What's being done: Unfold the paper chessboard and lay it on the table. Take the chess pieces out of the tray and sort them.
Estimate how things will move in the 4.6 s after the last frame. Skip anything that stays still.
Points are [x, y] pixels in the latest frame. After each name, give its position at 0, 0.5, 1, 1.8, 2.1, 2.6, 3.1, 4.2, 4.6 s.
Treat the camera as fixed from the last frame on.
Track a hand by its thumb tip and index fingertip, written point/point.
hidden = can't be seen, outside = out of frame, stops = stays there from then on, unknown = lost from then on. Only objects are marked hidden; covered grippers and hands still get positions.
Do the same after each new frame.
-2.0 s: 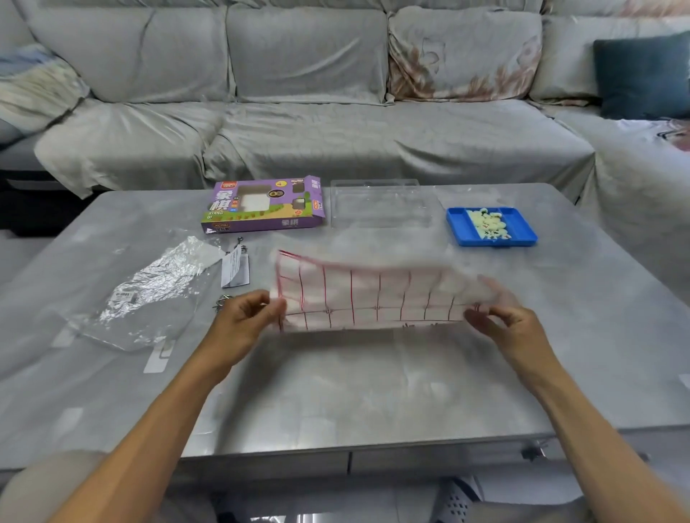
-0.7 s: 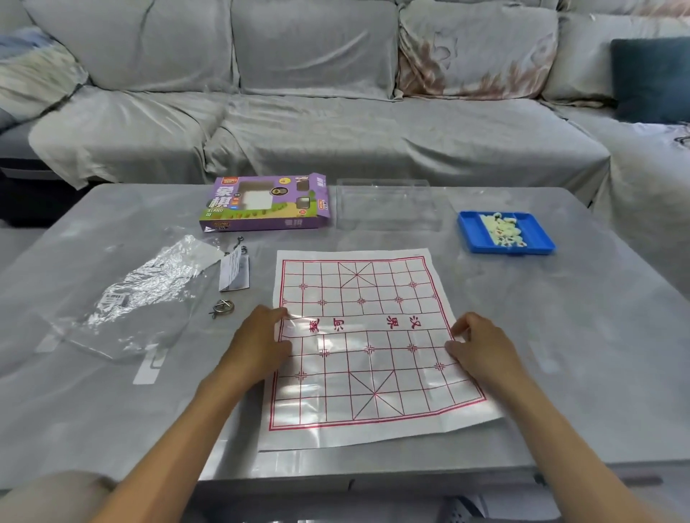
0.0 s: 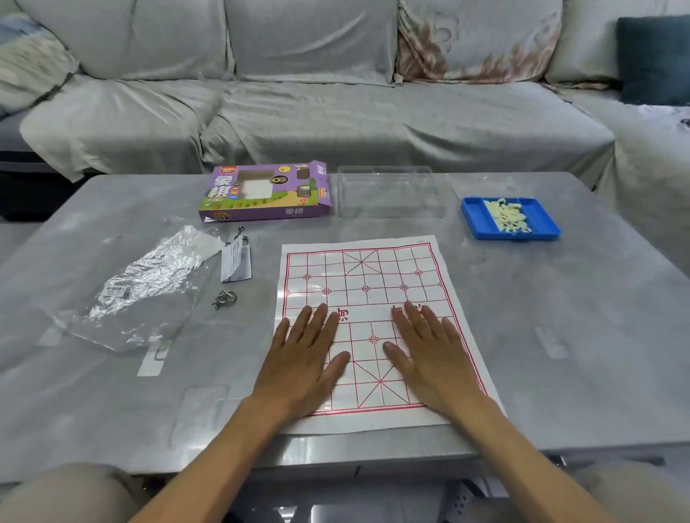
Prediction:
paper chessboard with red grid: [371, 319] [348, 299] [346, 296] [334, 298] stops
blue plastic tray with clear lid: [509, 218] [509, 218] [509, 218] [520, 221] [560, 268] [580, 303] stops
left hand: [345, 352]/[335, 307] [323, 330]/[313, 291] [326, 312]/[312, 265] [496, 276]/[498, 251] [515, 312]/[513, 280] [442, 333]/[419, 293] stops
right hand: [392, 345]/[397, 305] [383, 346]/[389, 304] [382, 329]/[394, 288] [522, 242]/[523, 241] [560, 292]/[561, 292] [568, 327]/[572, 324] [581, 310]/[566, 302] [509, 273]/[498, 266] [557, 307]/[549, 287]

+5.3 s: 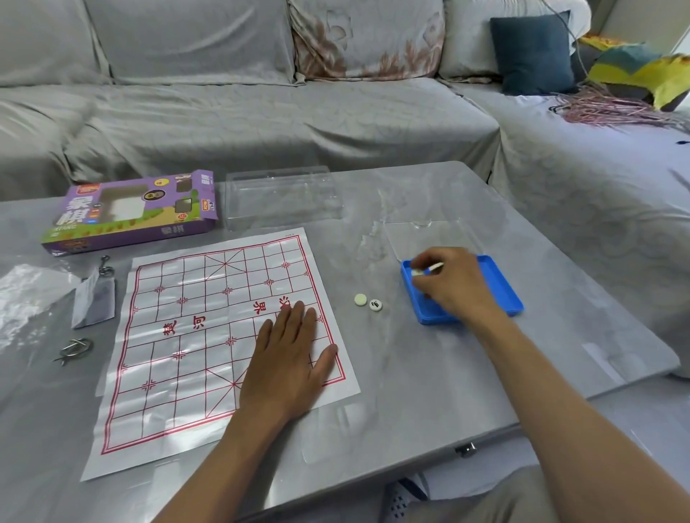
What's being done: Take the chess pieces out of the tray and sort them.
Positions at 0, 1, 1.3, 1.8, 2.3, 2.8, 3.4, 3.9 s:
round chess piece with red character: [418, 272] [374, 315] stops
right hand: [418, 278]/[410, 269] [447, 292]/[440, 279] [446, 288]/[436, 275] [450, 280]/[436, 278] [371, 290]/[367, 282] [449, 271]/[442, 267] [445, 266]/[439, 264] [432, 278]/[423, 272]

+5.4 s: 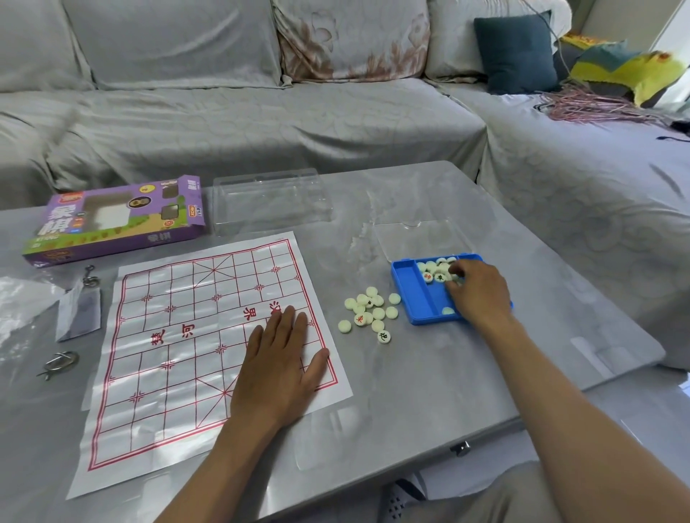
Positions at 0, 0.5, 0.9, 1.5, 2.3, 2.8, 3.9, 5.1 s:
right hand: [456, 281]/[453, 273] [456, 283]/[447, 278] [411, 279]/[409, 276] [449, 304]/[456, 299] [437, 274]/[427, 261] [404, 277]/[398, 275] [405, 275]/[405, 272] [434, 276]/[430, 266]

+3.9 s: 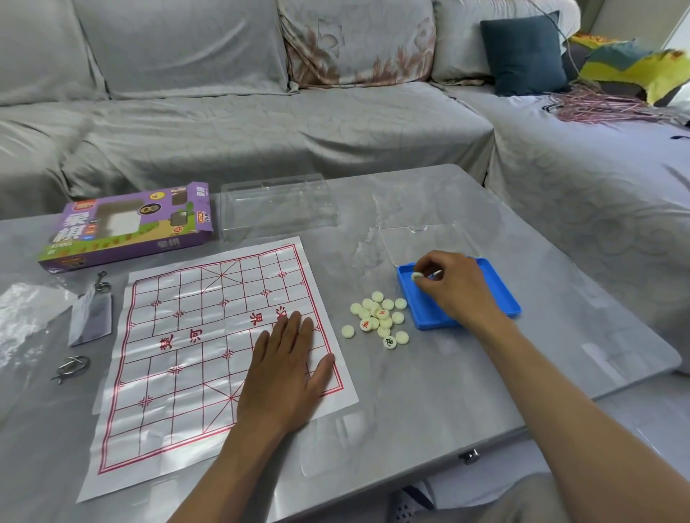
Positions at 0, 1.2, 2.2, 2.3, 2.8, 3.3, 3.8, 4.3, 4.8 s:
right hand: [410, 280]/[410, 277] [441, 281]/[436, 271] [439, 278]/[438, 276] [437, 279]/[437, 276] [435, 282]/[434, 279] [434, 282]/[434, 280] [366, 298]/[368, 297] [441, 288]/[439, 284] [400, 282]/[396, 281]

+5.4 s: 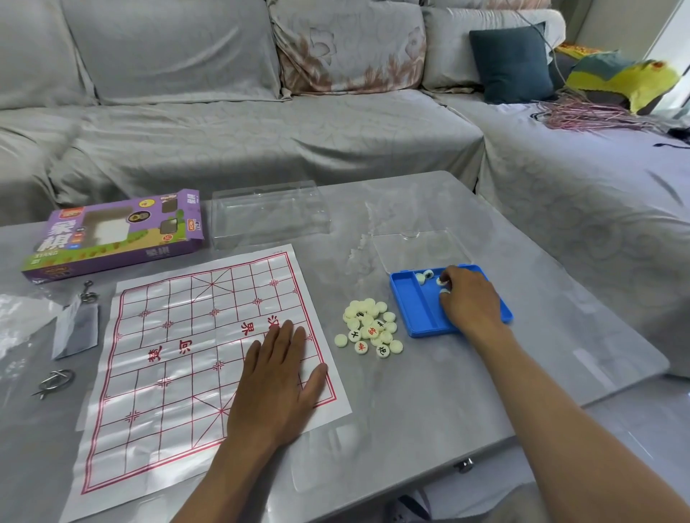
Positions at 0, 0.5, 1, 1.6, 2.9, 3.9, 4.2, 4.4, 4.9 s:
right hand: [451, 288]/[445, 281] [443, 288]/[437, 286] [380, 281]/[382, 282] [429, 287]/[424, 285] [385, 294]/[380, 296] [409, 273]/[405, 272] [454, 286]/[446, 278] [446, 288]/[441, 280] [435, 292]/[431, 283]

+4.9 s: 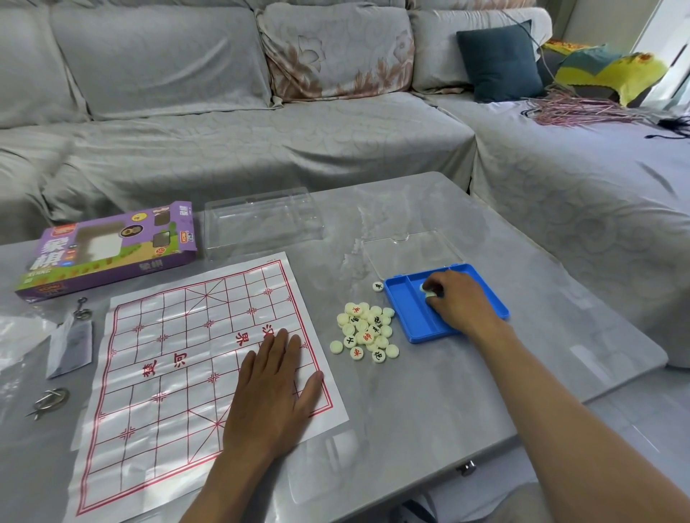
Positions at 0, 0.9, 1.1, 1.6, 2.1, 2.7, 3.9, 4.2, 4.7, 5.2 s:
blue plastic tray with clear lid: [445, 302] [445, 302] [445, 302] [445, 302] [448, 302] [448, 274] [444, 255] stops
round chess piece with black character: [378, 355] [378, 355] [378, 355] [378, 355] [378, 355] [378, 355] [378, 355] [378, 355] [367, 323] [378, 374]
right hand: [430, 294]/[426, 285] [428, 288]/[415, 278] [429, 296]/[423, 291] [385, 290]/[384, 292] [386, 289]/[372, 284] [445, 299]/[439, 301] [343, 277]/[359, 259] [390, 321]/[384, 315] [363, 327]/[371, 323] [356, 319]/[358, 309]

